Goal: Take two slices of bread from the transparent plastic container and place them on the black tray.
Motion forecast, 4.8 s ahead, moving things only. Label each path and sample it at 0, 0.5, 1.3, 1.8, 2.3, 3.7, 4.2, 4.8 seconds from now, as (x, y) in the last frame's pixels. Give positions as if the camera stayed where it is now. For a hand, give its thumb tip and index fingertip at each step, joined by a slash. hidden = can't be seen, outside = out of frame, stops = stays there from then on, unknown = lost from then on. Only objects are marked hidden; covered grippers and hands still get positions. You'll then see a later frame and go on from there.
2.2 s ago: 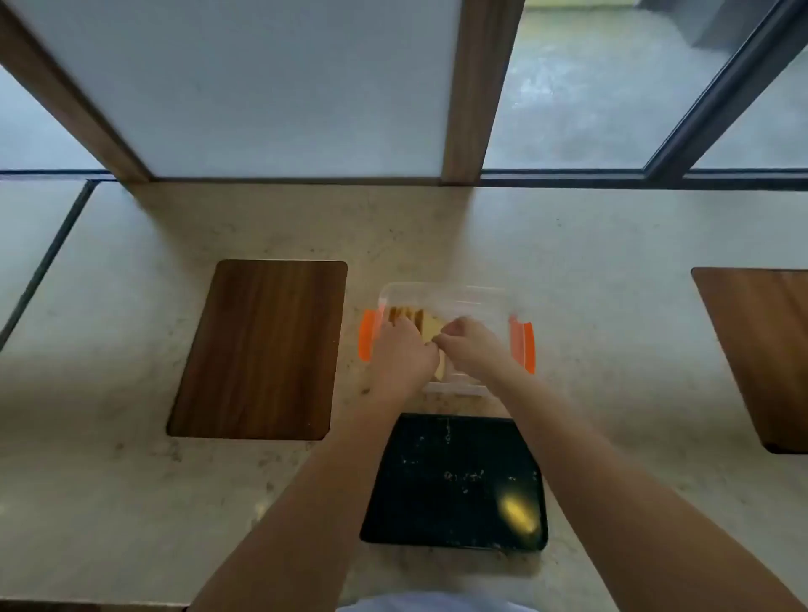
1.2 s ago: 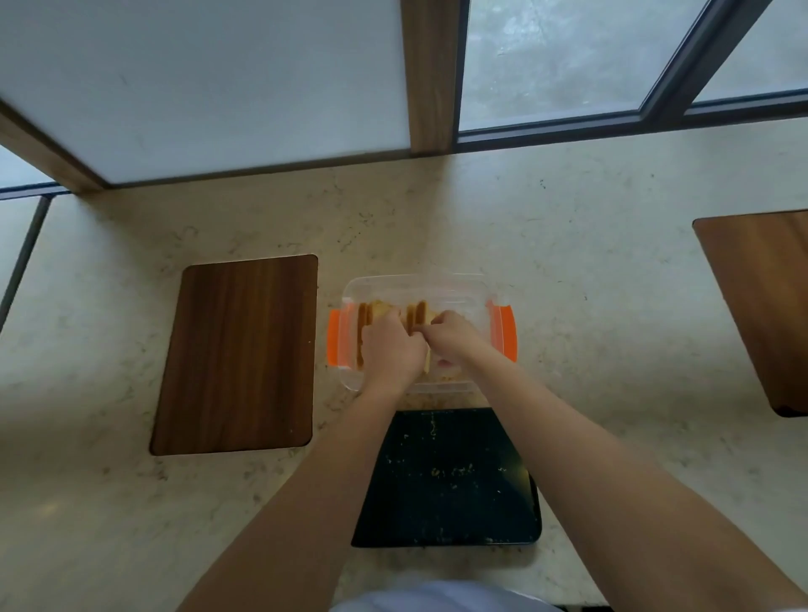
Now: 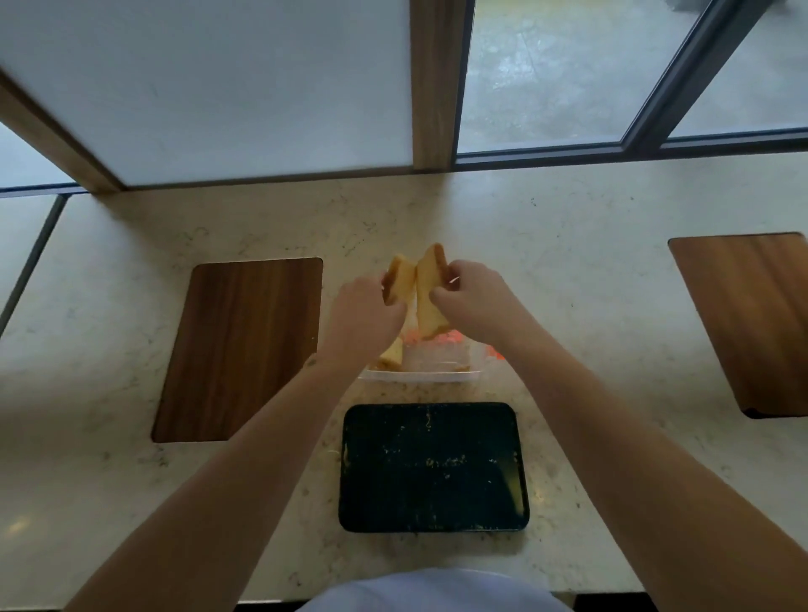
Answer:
pale bread slice: (432, 291) (407, 407) (390, 453) (378, 447) (372, 437) (381, 435) stops
pale bread slice: (400, 294) (366, 398) (322, 490) (314, 484) (313, 472) (384, 480) (378, 495) (378, 497)
left hand: (399, 298)/(399, 300) (369, 401)/(367, 385) (315, 495)/(312, 476) (305, 488)/(297, 466) (304, 474)/(294, 448) (355, 483)/(350, 478) (345, 500)/(340, 511) (360, 461)/(356, 451)
right hand: (435, 292)/(432, 294) (407, 408)/(404, 403) (390, 442)/(389, 435) (390, 462)/(394, 413) (391, 464)/(393, 418) (407, 475)/(418, 462) (399, 497)/(409, 475) (401, 466)/(411, 449)

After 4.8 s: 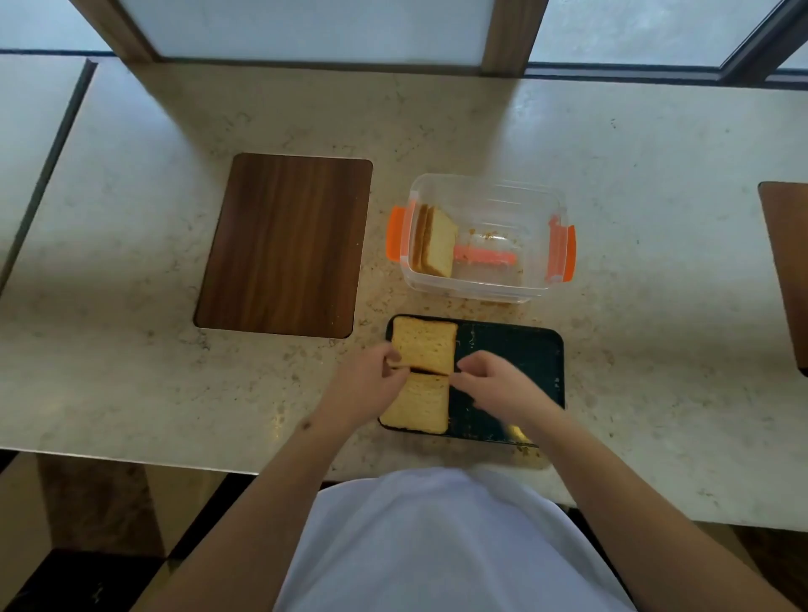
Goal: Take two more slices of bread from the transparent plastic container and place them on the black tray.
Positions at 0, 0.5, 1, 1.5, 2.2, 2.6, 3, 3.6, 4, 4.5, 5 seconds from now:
brown bread heel slice: (439, 242) (439, 242) (454, 247) (460, 246) (479, 231) (575, 304) (530, 400) (525, 369) (525, 369) (525, 354) (530, 354)
pale bread slice: (422, 238) (432, 239) (442, 239) (453, 239) (460, 219) (467, 298) (443, 396) (452, 399) (462, 396) (463, 382) (514, 419)
left hand: (407, 364)/(401, 355) (469, 206)/(456, 212) (467, 213)/(456, 220) (456, 227)/(450, 217) (450, 219)/(462, 205) (440, 306)/(462, 286) (435, 391)/(442, 383) (447, 389)/(452, 382) (456, 385)/(461, 379) (455, 373)/(462, 365) (488, 394)/(512, 397)
right hand: (448, 374)/(455, 361) (451, 226)/(451, 232) (464, 242)/(466, 247) (456, 215)/(455, 250) (482, 235)/(484, 236) (579, 319)/(574, 299) (531, 405)/(537, 399) (524, 368)/(538, 337) (520, 410)/(527, 369) (543, 376)/(531, 349) (511, 391)/(505, 360)

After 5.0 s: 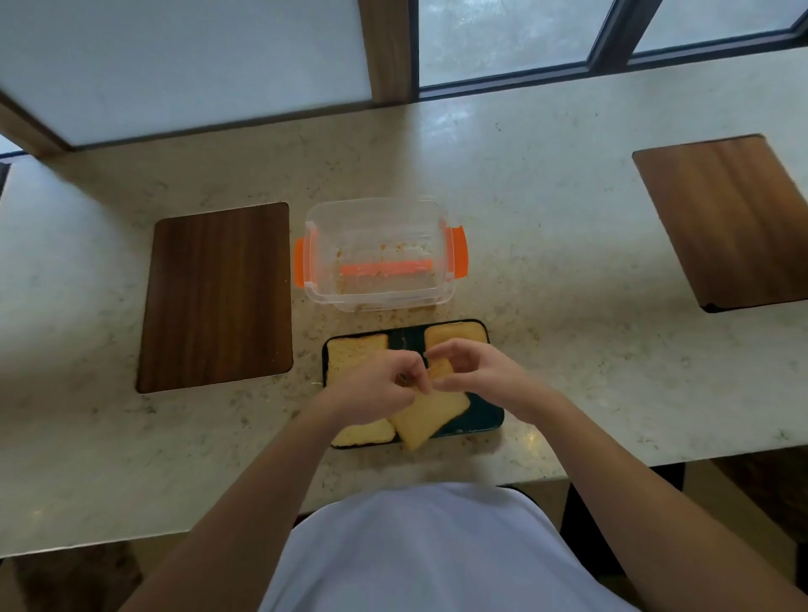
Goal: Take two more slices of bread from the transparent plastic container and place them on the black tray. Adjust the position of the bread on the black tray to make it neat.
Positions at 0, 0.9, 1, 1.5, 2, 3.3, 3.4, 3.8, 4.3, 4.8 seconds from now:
pale bread slice: (427, 409) (456, 389) (455, 389) (457, 397) (465, 401) (456, 404) stops
left hand: (409, 392)/(428, 389) (431, 388)/(430, 365) (437, 402)/(431, 366) (442, 420)/(430, 385) (439, 400)/(438, 364) (368, 373)/(356, 351) (348, 370)/(334, 349) (346, 370)/(337, 368) (349, 372)/(343, 377) (356, 368)/(345, 369)
right hand: (429, 384)/(423, 357) (474, 383)/(479, 361) (475, 388)/(481, 367) (472, 401)/(480, 379) (477, 390)/(482, 365) (444, 382)/(452, 362) (423, 381)/(431, 364) (383, 365)/(400, 356) (377, 373)/(386, 373) (385, 369)/(394, 371)

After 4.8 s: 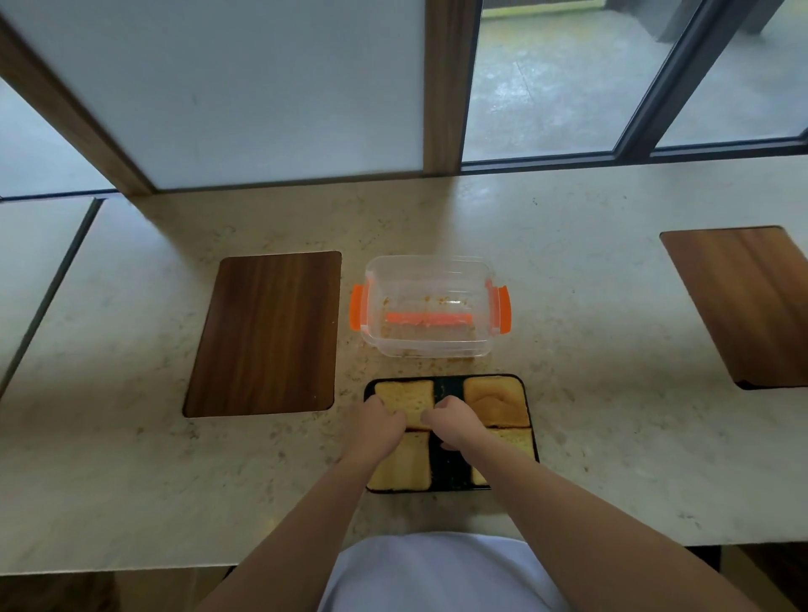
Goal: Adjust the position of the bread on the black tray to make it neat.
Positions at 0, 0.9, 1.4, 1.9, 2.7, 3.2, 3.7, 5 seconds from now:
pale bread slice: (404, 404) (418, 404) (418, 404) (418, 404) (422, 403) (419, 406) stops
pale bread slice: (401, 461) (400, 460) (403, 460) (424, 459) stops
left hand: (399, 411)/(390, 411) (387, 450)/(380, 459) (390, 450)/(378, 460) (412, 450)/(401, 457) (410, 414)/(401, 407) (406, 417)/(402, 416) (410, 420)/(387, 410) (403, 415)/(378, 404)
right hand: (425, 415)/(435, 418) (425, 456)/(432, 461) (424, 459)/(434, 460) (442, 445)/(450, 452) (441, 416)/(456, 395) (438, 420)/(452, 397) (433, 428)/(453, 407) (428, 426)/(446, 410)

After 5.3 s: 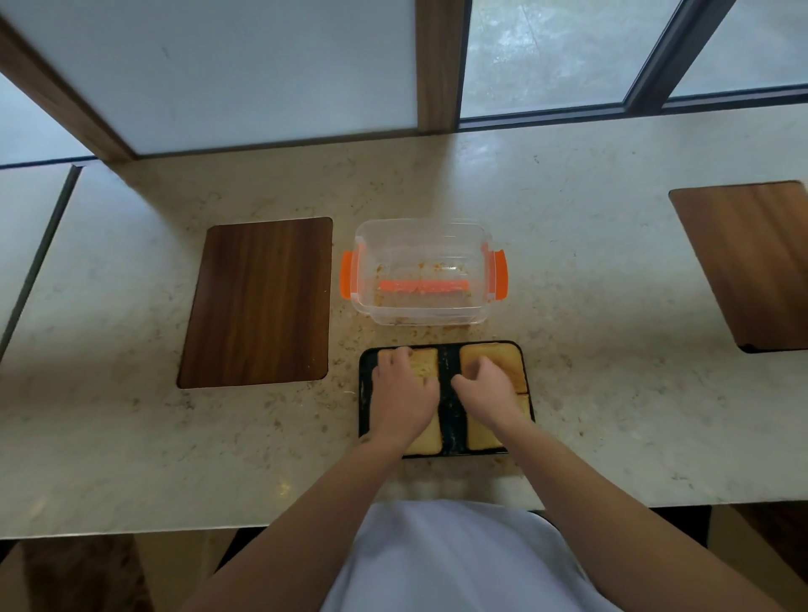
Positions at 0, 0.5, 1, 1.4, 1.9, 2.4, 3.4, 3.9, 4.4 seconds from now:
brown bread heel slice: (494, 368) (492, 367) (484, 368) (474, 368) (476, 369) (476, 369) (476, 369) (476, 369) (484, 369)
left hand: (427, 375)/(409, 350) (480, 370)/(466, 363) (474, 368)/(456, 358) (462, 365)/(449, 363) (467, 406)/(455, 398) (479, 416)/(474, 411) (465, 390)/(446, 372) (473, 387)/(455, 372) (483, 387)/(480, 383)
right hand: (455, 378)/(467, 366) (504, 373)/(519, 356) (491, 369)/(509, 358) (485, 367)/(497, 360) (520, 415)/(530, 400) (515, 421)/(526, 402) (496, 394)/(505, 376) (492, 391)/(501, 371) (504, 390)/(512, 376)

